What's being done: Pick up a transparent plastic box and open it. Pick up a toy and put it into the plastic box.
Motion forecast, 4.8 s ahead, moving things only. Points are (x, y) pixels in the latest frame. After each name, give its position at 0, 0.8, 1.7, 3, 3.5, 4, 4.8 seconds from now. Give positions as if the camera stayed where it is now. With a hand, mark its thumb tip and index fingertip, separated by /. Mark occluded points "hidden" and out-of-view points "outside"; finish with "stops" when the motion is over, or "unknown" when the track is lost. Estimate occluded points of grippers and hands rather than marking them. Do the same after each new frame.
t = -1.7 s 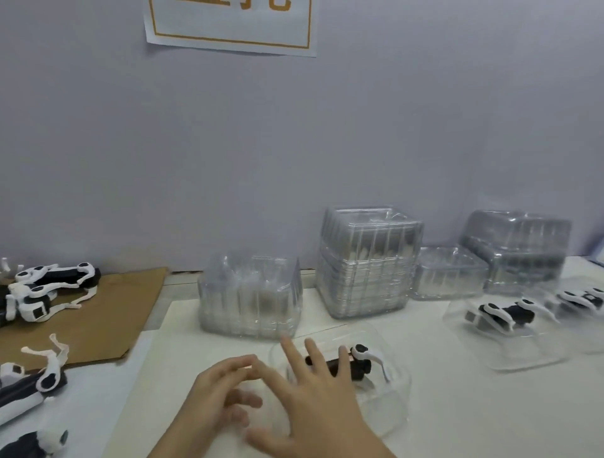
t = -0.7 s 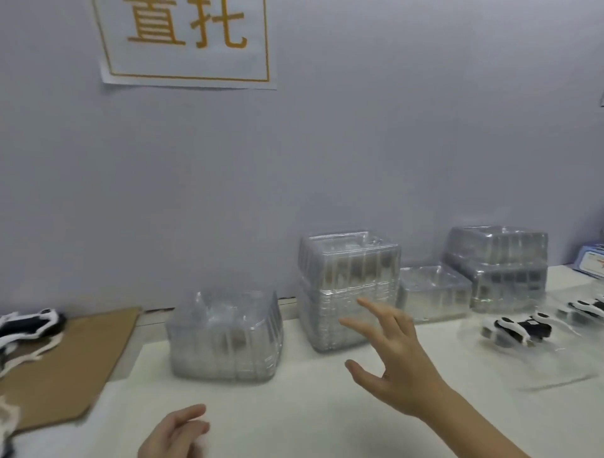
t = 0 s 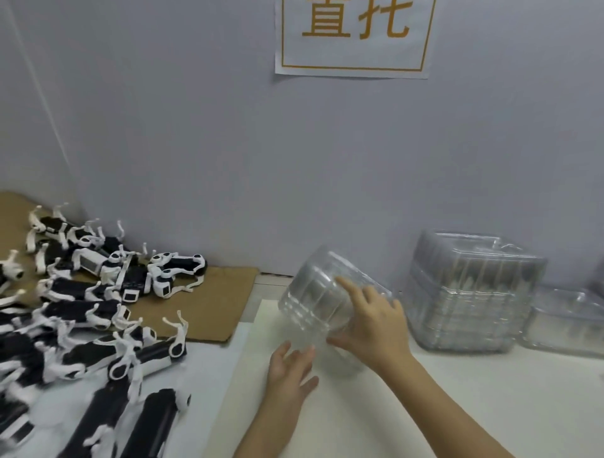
stack of clear plastic boxes: (330, 302) (332, 319) (333, 322) (355, 300) stops
clear plastic box: hidden hidden hidden hidden (337, 391) (337, 391) (368, 438)
black and white toy robot dog: (172, 281) (172, 281) (172, 281) hidden hidden hidden (401, 340)
black and white toy robot dog: (179, 263) (179, 263) (179, 263) hidden hidden (264, 325) (264, 325)
left hand: (312, 348)/(297, 339) (325, 324)/(325, 311) (322, 327)/(323, 311) unknown
right hand: (325, 345)/(334, 279) (331, 349)/(362, 285) (328, 358)/(370, 288) unknown

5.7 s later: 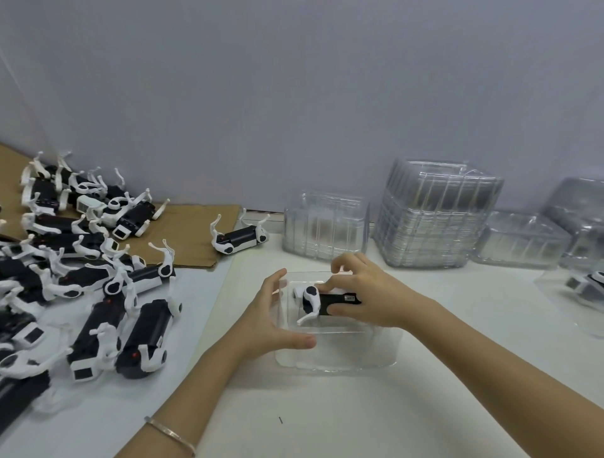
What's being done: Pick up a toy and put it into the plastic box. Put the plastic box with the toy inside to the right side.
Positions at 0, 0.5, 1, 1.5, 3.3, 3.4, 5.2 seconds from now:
clear plastic box: (337, 323) (331, 324) (317, 249) (322, 249) (305, 226) (312, 230) outside
black and white toy robot dog: (328, 302) (331, 305) (318, 226) (328, 225) (320, 225) (323, 219) outside
left hand: (315, 346)/(288, 267) (298, 276)/(284, 267) (295, 235)/(268, 190) (264, 203)/(269, 174) (274, 252)/(268, 241) (283, 244)/(262, 234) (308, 298)/(316, 292)
right hand: (328, 305)/(315, 283) (370, 273)/(394, 259) (342, 241)/(368, 205) (331, 253)/(302, 255) (304, 247)/(310, 204) (320, 242)/(350, 200) (546, 283)/(543, 246)

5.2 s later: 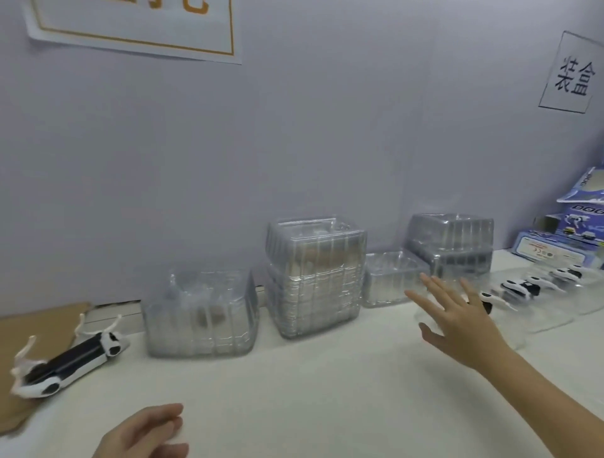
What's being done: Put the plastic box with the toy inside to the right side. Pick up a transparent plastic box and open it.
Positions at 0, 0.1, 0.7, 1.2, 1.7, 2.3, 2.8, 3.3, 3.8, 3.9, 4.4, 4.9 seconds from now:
stack of clear plastic boxes: (201, 314) (201, 314) (191, 323) (149, 338) (173, 333) (180, 333) (188, 332) (182, 333) (165, 338) (155, 342) (168, 331) (168, 331)
clear plastic box: hidden hidden hidden hidden hidden hidden hidden hidden (206, 296) (240, 291) (166, 296) (120, 327)
clear plastic box: hidden hidden hidden hidden hidden hidden hidden hidden (240, 283) (274, 277) (215, 276) (241, 245)
left hand: (180, 431)/(190, 417) (177, 426)/(186, 415) (130, 413)/(120, 401) (160, 334)/(161, 342) (177, 335)/(174, 323) (181, 334)/(176, 325) (180, 334)/(174, 327) (182, 342)/(177, 325) (151, 340)/(150, 327) (122, 347)/(132, 344) (158, 317)/(159, 340) (128, 358)/(140, 358)
right hand: (422, 323)/(411, 288) (381, 327)/(368, 304) (204, 372)/(192, 315) (152, 370)/(196, 293) (178, 348)/(213, 296) (192, 339)/(221, 293) (216, 328)/(238, 287) (171, 382)/(215, 301) (211, 330)/(249, 281) (238, 314)/(279, 260) (196, 334)/(238, 259) (219, 301)/(268, 229)

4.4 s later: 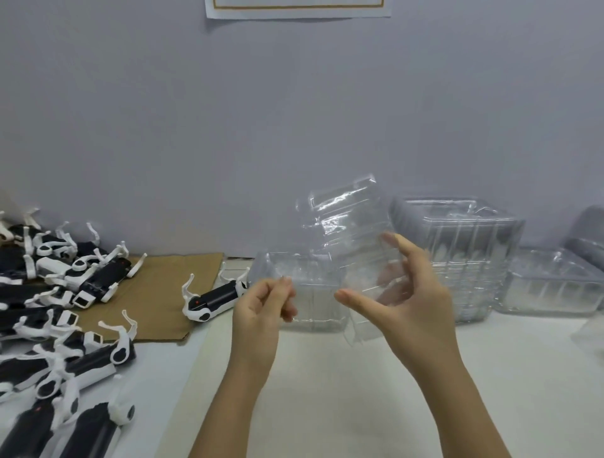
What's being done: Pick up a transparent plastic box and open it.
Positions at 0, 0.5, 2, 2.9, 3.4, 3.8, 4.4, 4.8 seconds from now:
clear plastic box: (335, 260) (297, 279) (313, 383) stops
clear plastic box: (359, 247) (399, 218) (291, 264) (297, 266) (305, 264) (307, 279) (307, 268) (307, 268)
left hand: (296, 278)/(297, 298) (270, 308)/(278, 310) (279, 436)/outside (281, 445)/outside (197, 346)/(192, 368) (267, 247)/(255, 242) (229, 244)/(229, 242) (216, 301)/(198, 306)
right hand: (340, 302)/(381, 233) (371, 273)/(431, 203) (304, 237)/(273, 227) (271, 272)/(277, 229) (283, 278)/(282, 248) (275, 282)/(277, 230) (332, 233)/(326, 228) (338, 352)/(330, 317)

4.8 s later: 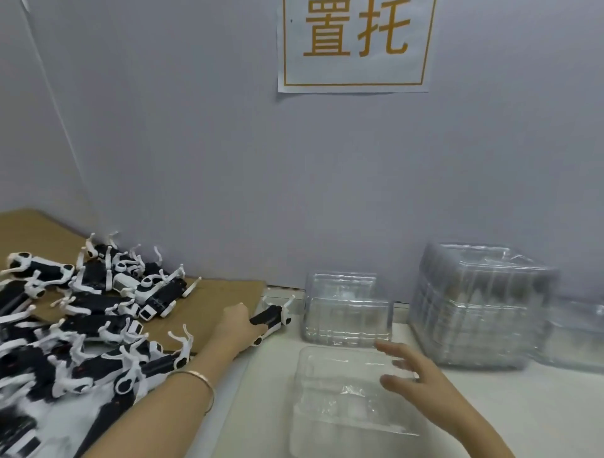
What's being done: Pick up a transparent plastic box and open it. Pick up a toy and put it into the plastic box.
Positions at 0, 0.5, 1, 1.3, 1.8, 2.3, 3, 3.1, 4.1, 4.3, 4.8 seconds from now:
black and white toy robot dog: (266, 321) (324, 299) (384, 314) (352, 327) (348, 321) (344, 324) (348, 338) (358, 329) (342, 380) (341, 383) (352, 393)
clear plastic box: (359, 404) (359, 404) (359, 404) (359, 404) (359, 404) (359, 404) (359, 404) (359, 404) (348, 419) (349, 417) (352, 415)
left hand: (262, 324)/(246, 327) (330, 317)/(335, 315) (335, 321)/(323, 282) (334, 314)/(334, 323) (330, 311)/(325, 313) (315, 326)/(323, 312) (331, 306)/(333, 331) (331, 310)/(340, 318) (312, 450)/(310, 351) (312, 449)/(310, 352) (325, 365)/(303, 350)
right hand: (378, 382)/(371, 347) (359, 332)/(372, 307) (373, 332)/(393, 306) (357, 345)/(365, 311) (365, 337)/(369, 301) (368, 341)/(366, 312) (349, 350)/(352, 312) (358, 336)/(364, 307) (354, 393)/(337, 355) (349, 393)/(337, 362) (377, 363)/(400, 347)

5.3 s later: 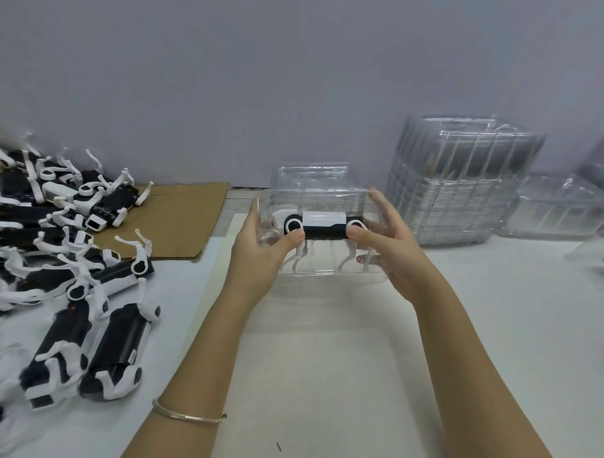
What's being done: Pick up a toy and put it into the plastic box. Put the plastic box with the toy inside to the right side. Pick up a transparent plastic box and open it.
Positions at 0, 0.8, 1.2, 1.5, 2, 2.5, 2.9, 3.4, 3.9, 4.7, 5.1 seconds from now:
stack of clear plastic boxes: (316, 189) (316, 189) (316, 189) (316, 189) (316, 189) (316, 189) (316, 189) (316, 189) (299, 205) (290, 193) (285, 191)
black and white toy robot dog: (321, 224) (281, 222) (299, 210) (308, 231) (320, 259) (376, 265) (523, 270) hidden hidden hidden hidden
clear plastic box: (321, 234) (278, 239) (298, 214) (307, 246) (319, 287) (378, 289) (538, 288) hidden hidden hidden hidden
left hand: (302, 229)/(262, 190) (300, 237)/(294, 224) (253, 228)/(251, 206) unknown
right hand: (349, 228)/(365, 187) (310, 233)/(290, 235) (310, 219)/(352, 158) unknown

